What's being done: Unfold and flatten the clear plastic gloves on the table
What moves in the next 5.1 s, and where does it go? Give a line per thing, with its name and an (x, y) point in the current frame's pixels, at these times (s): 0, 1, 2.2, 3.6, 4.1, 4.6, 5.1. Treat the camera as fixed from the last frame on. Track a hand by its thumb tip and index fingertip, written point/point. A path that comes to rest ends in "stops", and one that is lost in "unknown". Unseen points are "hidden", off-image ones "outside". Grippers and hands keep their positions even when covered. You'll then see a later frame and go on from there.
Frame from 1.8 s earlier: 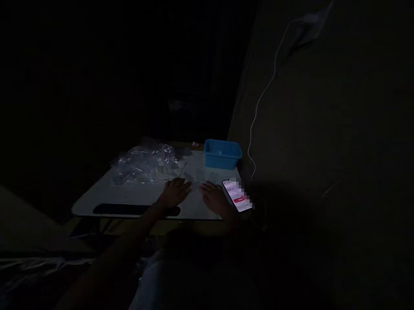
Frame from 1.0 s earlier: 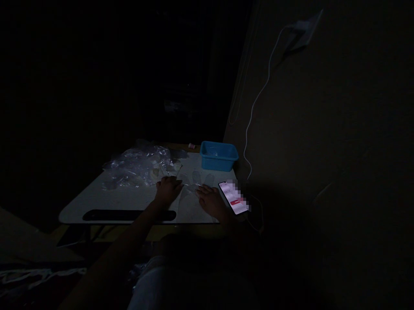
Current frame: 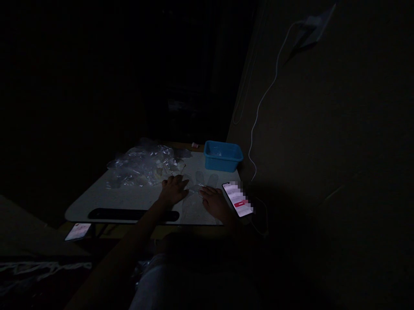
right hand: (203, 199)/(197, 193) (204, 200)/(197, 192) (204, 199)/(197, 192) (204, 199)/(197, 192) (204, 199)/(197, 192) (204, 198)/(197, 189) (207, 196)/(205, 198)

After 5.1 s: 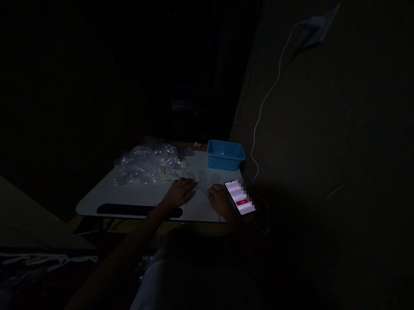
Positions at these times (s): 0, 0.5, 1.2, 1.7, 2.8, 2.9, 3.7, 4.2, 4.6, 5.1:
clear plastic glove: (201, 189) (201, 189) (201, 188) (201, 188) (202, 190) (202, 190) (200, 193) (199, 195) (200, 197) (199, 194)
left hand: (194, 192)/(197, 183) (191, 194)/(197, 188) (191, 191)/(194, 188) (190, 191)/(192, 191) (191, 204)/(193, 196) (189, 224)/(196, 201) (180, 215)/(186, 212) (181, 210)/(188, 204) (183, 203)/(187, 204) (183, 192)/(183, 193)
right hand: (210, 195)/(207, 196) (211, 193)/(207, 195) (210, 196)/(208, 197) (210, 195)/(208, 197) (214, 195)/(212, 197) (214, 203)/(209, 197) (218, 217)/(213, 208) (217, 212)/(211, 211) (218, 201)/(216, 201) (212, 194)/(215, 202)

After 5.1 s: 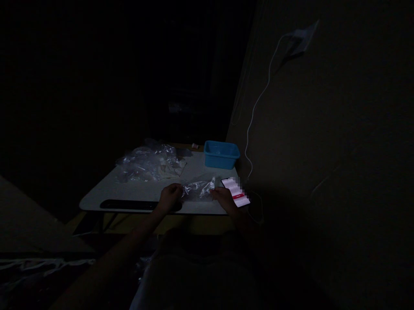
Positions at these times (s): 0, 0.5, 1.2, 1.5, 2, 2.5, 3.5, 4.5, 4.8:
right hand: (210, 190)/(212, 197) (213, 189)/(211, 194) (212, 194)/(214, 187) stops

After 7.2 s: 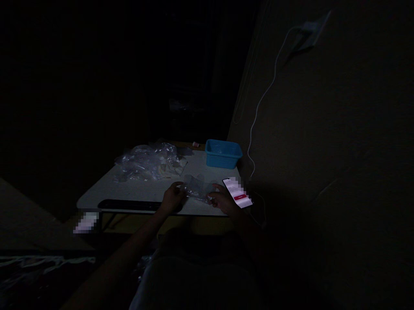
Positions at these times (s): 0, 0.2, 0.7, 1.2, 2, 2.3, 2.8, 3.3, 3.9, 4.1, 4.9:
left hand: (185, 189)/(184, 184) (184, 189)/(182, 184) (184, 189)/(182, 185) (183, 191)/(180, 187) (189, 200)/(192, 191) (191, 202)/(193, 192) (191, 202)/(194, 192) (192, 203)/(194, 192) (186, 196)/(188, 189) (184, 197)/(188, 188) (193, 200)/(190, 188)
right hand: (209, 195)/(212, 185) (208, 196)/(211, 187) (205, 194)/(207, 185) (207, 196)/(207, 188) (206, 197)/(208, 189) (206, 196)/(205, 192) (205, 198)/(202, 193) (211, 200)/(209, 195) (211, 197)/(207, 190) (212, 197)/(208, 190) (203, 192)/(199, 185)

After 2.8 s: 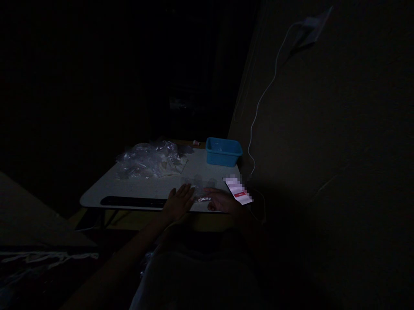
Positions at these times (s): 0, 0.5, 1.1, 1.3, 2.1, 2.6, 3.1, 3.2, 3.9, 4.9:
left hand: (192, 199)/(194, 189) (192, 200)/(194, 189) (187, 193)/(188, 187) (185, 194)/(189, 186) (193, 197)/(191, 185) (193, 197)/(190, 186) (196, 191)/(197, 183) (201, 192)/(202, 184) (191, 189)/(190, 179) (194, 193)/(194, 182)
right hand: (205, 195)/(202, 190) (212, 197)/(209, 192) (211, 194)/(207, 188) (212, 194)/(208, 187) (204, 189)/(199, 182) (199, 191)/(202, 181) (201, 189)/(206, 180) (201, 189)/(207, 180) (200, 186)/(202, 178) (203, 187)/(206, 178)

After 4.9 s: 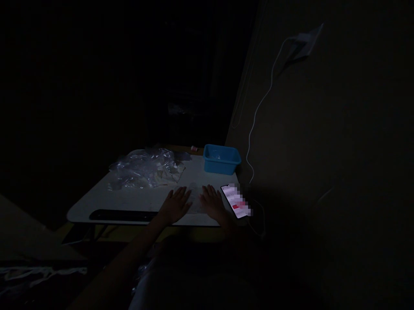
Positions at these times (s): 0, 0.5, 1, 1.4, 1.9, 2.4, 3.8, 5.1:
clear plastic glove: (195, 197) (195, 198) (194, 201) (193, 205) (194, 207) (192, 202) (198, 195) (196, 198)
left hand: (190, 203)/(191, 191) (190, 222)/(192, 202) (187, 226)/(191, 209) (180, 225)/(186, 218) (179, 215)/(184, 211) (180, 186)/(177, 190) (191, 189)/(190, 193) (182, 188)/(181, 181)
right hand: (201, 197)/(203, 187) (205, 209)/(202, 194) (203, 224)/(201, 208) (205, 227)/(202, 218) (209, 215)/(206, 215) (210, 190)/(208, 192) (208, 192)/(207, 195) (210, 195)/(208, 191)

